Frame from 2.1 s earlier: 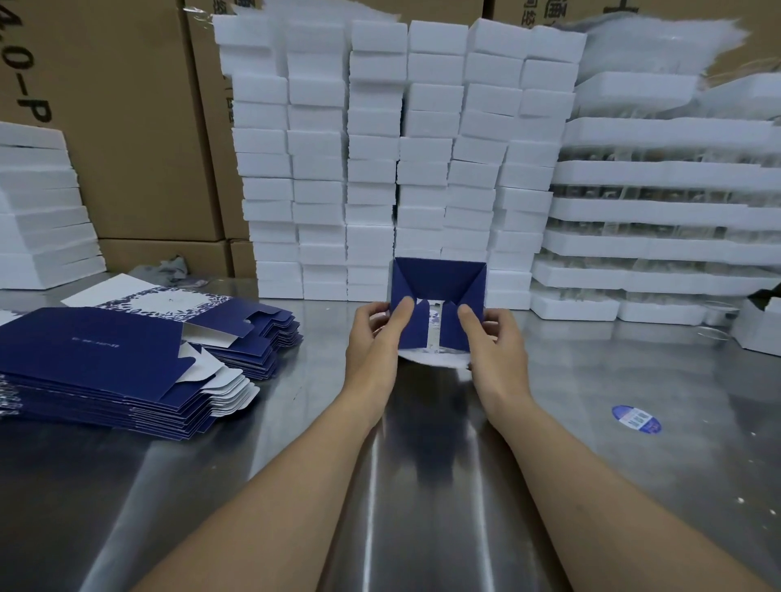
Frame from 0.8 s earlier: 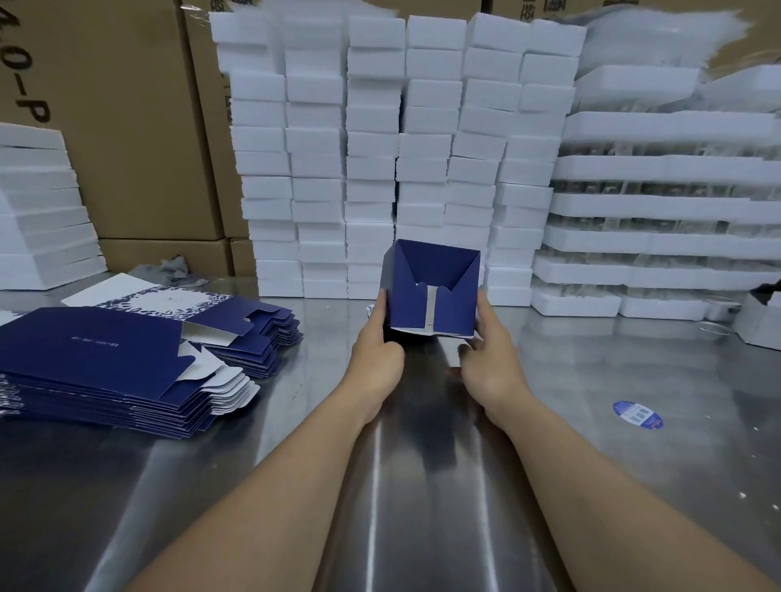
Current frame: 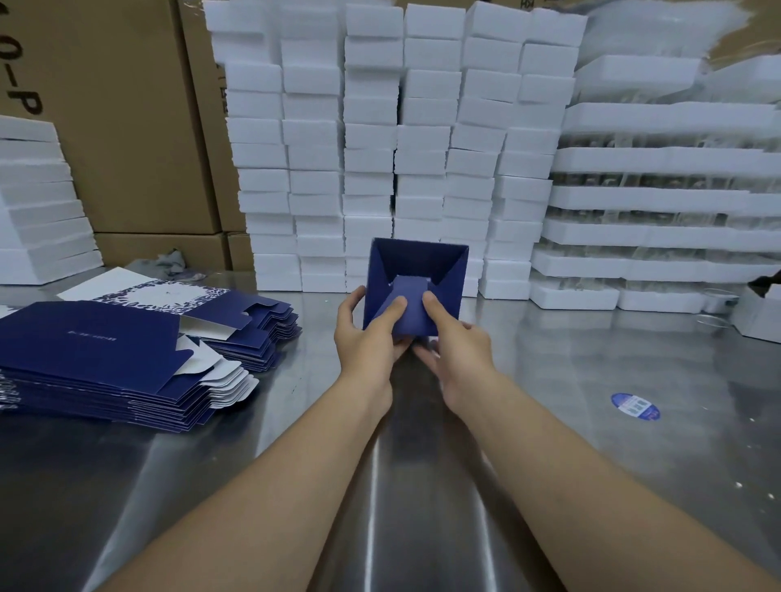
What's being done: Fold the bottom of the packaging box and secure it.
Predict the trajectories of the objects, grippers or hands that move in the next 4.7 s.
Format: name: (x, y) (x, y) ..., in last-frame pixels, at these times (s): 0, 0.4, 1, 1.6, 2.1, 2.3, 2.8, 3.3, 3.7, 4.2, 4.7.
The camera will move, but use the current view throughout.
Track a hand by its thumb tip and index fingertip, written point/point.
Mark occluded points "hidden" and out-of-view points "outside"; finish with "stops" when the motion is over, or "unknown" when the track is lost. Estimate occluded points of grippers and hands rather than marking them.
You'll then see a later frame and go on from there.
navy blue floral packaging box: (416, 287) (415, 272) (431, 270) (435, 276) (452, 275) (443, 276) (435, 277) (429, 277) (425, 279) (432, 286) (436, 292)
left hand: (406, 304)/(372, 286) (403, 305)/(386, 297) (406, 311)/(427, 317) (417, 324)/(444, 331) (424, 322)/(435, 344) (417, 327)/(444, 340) (412, 326)/(452, 339) (402, 324)/(430, 329) (406, 326)/(431, 333) (407, 306)/(380, 281) (410, 297)/(409, 302)
right hand: (422, 300)/(430, 315) (442, 309)/(435, 313) (426, 324)/(423, 334) (436, 314)/(439, 338) (430, 325)/(426, 345) (436, 321)/(437, 344) (441, 323)/(448, 346) (447, 328)/(456, 347) (437, 325)/(432, 333) (467, 320)/(448, 313) (466, 321)/(466, 299)

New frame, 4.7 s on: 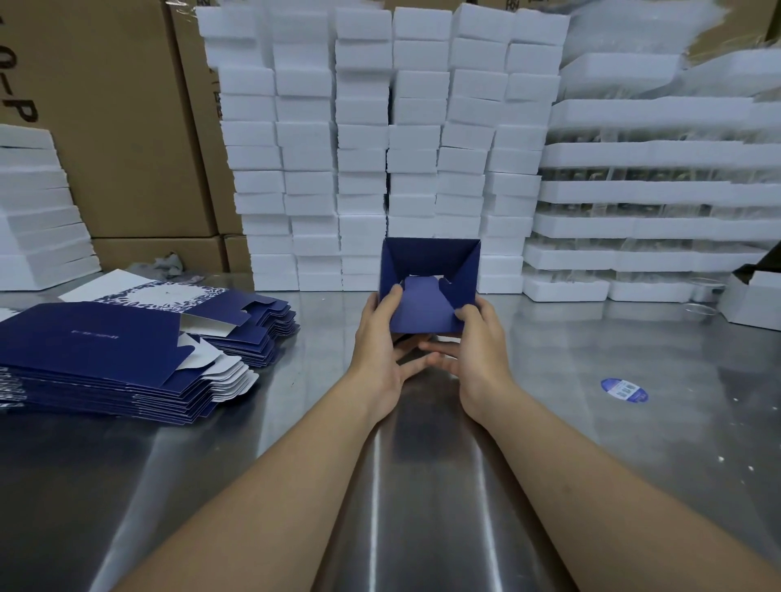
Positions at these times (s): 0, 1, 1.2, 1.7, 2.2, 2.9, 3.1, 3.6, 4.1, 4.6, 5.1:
navy blue floral packaging box: (430, 286) (408, 295) (413, 294) (428, 284) (424, 283) (409, 314) (415, 317) (424, 271) (409, 284) (422, 293) (486, 309)
left hand: (404, 290)/(404, 296) (398, 279)/(390, 304) (409, 285)/(404, 300) (414, 305)/(394, 295) (379, 274)/(397, 286) (344, 285)/(369, 275) (350, 258)/(373, 269) (407, 276)/(376, 252) (325, 276)/(342, 305) (339, 285)/(348, 309) (404, 277)/(404, 316)
right hand: (459, 312)/(459, 292) (439, 302)/(443, 294) (442, 306)/(449, 295) (440, 303)/(436, 301) (460, 280)/(433, 294) (498, 277)/(452, 302) (483, 267)/(446, 282) (466, 279)/(455, 282) (494, 283)/(491, 320) (507, 302)/(503, 290) (451, 320)/(454, 319)

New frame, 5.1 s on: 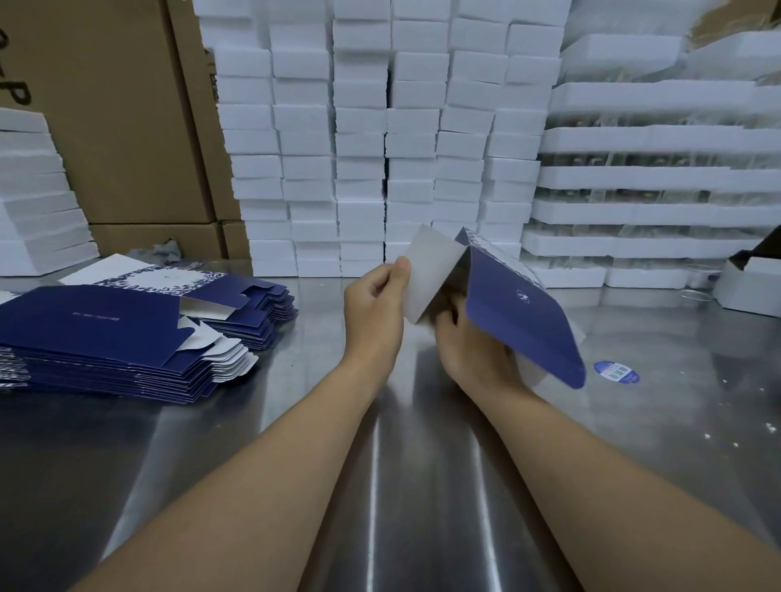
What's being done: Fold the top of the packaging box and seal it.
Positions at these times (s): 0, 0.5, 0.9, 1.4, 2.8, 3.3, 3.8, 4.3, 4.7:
navy blue floral packaging box: (482, 293) (489, 296) (476, 262) (444, 279) (414, 235) (446, 239) (416, 231) stops
left hand: (401, 260)/(401, 300) (416, 262)/(408, 300) (403, 269)/(415, 262) (420, 277)/(381, 242) (396, 288)/(403, 308) (401, 293)/(411, 305) (390, 277)/(387, 307) (408, 280)/(405, 314) (410, 284)/(402, 310)
right hand: (448, 304)/(451, 303) (452, 296)/(445, 294) (436, 260)/(462, 223) (428, 280)/(424, 262) (406, 291)/(394, 312) (409, 287)/(408, 299) (410, 295)/(409, 310) (417, 295)/(418, 310) (427, 296)/(420, 310)

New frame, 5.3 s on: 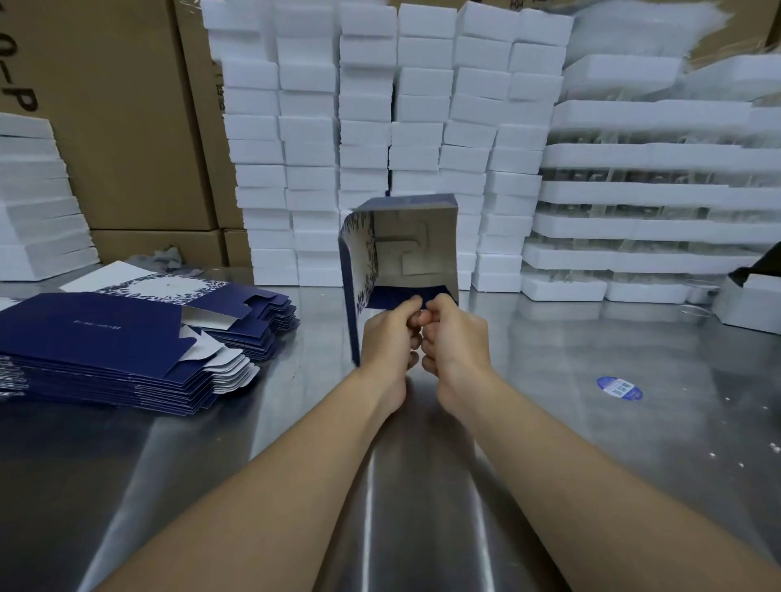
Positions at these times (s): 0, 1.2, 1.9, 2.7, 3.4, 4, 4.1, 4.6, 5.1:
navy blue floral packaging box: (408, 254) (397, 269) (391, 280) (414, 288) (421, 295) (436, 291) (425, 285) (403, 271) (447, 265)
left hand: (423, 301)/(422, 323) (386, 317)/(393, 332) (365, 267)/(344, 285) (425, 301)/(405, 262) (429, 314)/(374, 272) (454, 293)/(378, 245) (425, 280)/(356, 254) (387, 266)/(350, 265) (429, 266)/(392, 235)
right hand: (426, 312)/(423, 323) (461, 265)/(456, 259) (419, 278)/(432, 273) (430, 314)/(430, 333) (443, 321)/(462, 295) (451, 315)/(447, 281) (448, 312)/(441, 289) (428, 304)/(423, 356) (445, 317)/(435, 331)

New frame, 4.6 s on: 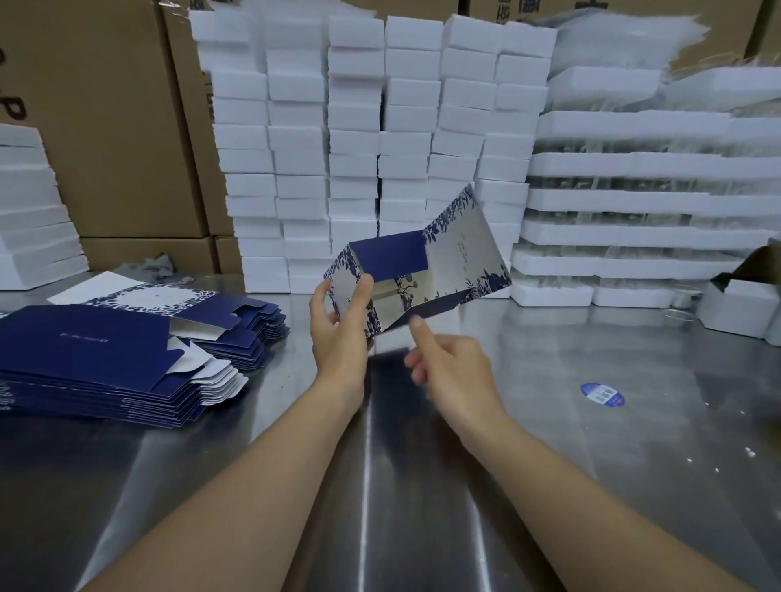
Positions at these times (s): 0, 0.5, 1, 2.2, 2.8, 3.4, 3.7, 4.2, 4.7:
navy blue floral packaging box: (390, 281) (433, 277) (465, 262) (432, 269) (432, 257) (442, 280) (422, 314) (429, 329) (435, 328)
left hand: (374, 277)/(338, 275) (413, 278)/(378, 246) (439, 306)/(474, 332) (420, 313)/(460, 319) (442, 309)/(462, 345) (381, 278)/(390, 300) (373, 273)/(381, 258) (398, 280)/(377, 264) (427, 300)/(427, 284)
right hand: (414, 314)/(410, 365) (432, 326)/(422, 341) (438, 308)/(430, 329) (475, 315)/(463, 329) (446, 309)/(445, 345) (455, 313)/(478, 263) (463, 287)/(468, 278) (468, 296)/(489, 250) (453, 308)/(448, 286)

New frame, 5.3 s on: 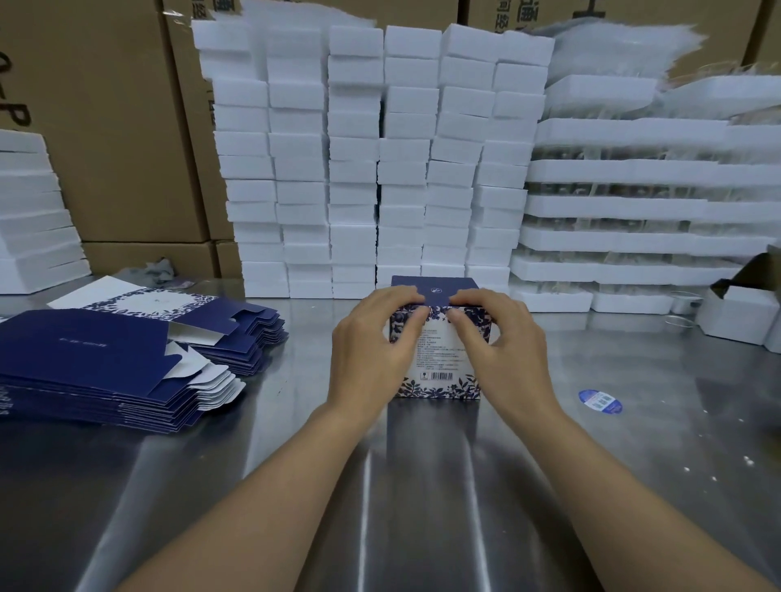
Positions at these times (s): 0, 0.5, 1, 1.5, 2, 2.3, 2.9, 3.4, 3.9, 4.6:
navy blue floral packaging box: (436, 341) (435, 336) (435, 333) (438, 330) (439, 315) (374, 274) (360, 279) hidden hidden hidden
left hand: (420, 308)/(421, 297) (411, 307)/(410, 298) (406, 304)/(403, 285) (404, 306)/(404, 287) (419, 336)/(406, 286) (356, 301)/(345, 252) (344, 273)/(328, 238) unknown
right hand: (454, 311)/(451, 302) (462, 307)/(461, 302) (477, 308)/(471, 295) (485, 309)/(474, 293) (478, 359)/(489, 325) (498, 306)/(487, 298) (425, 372)/(418, 364) unknown

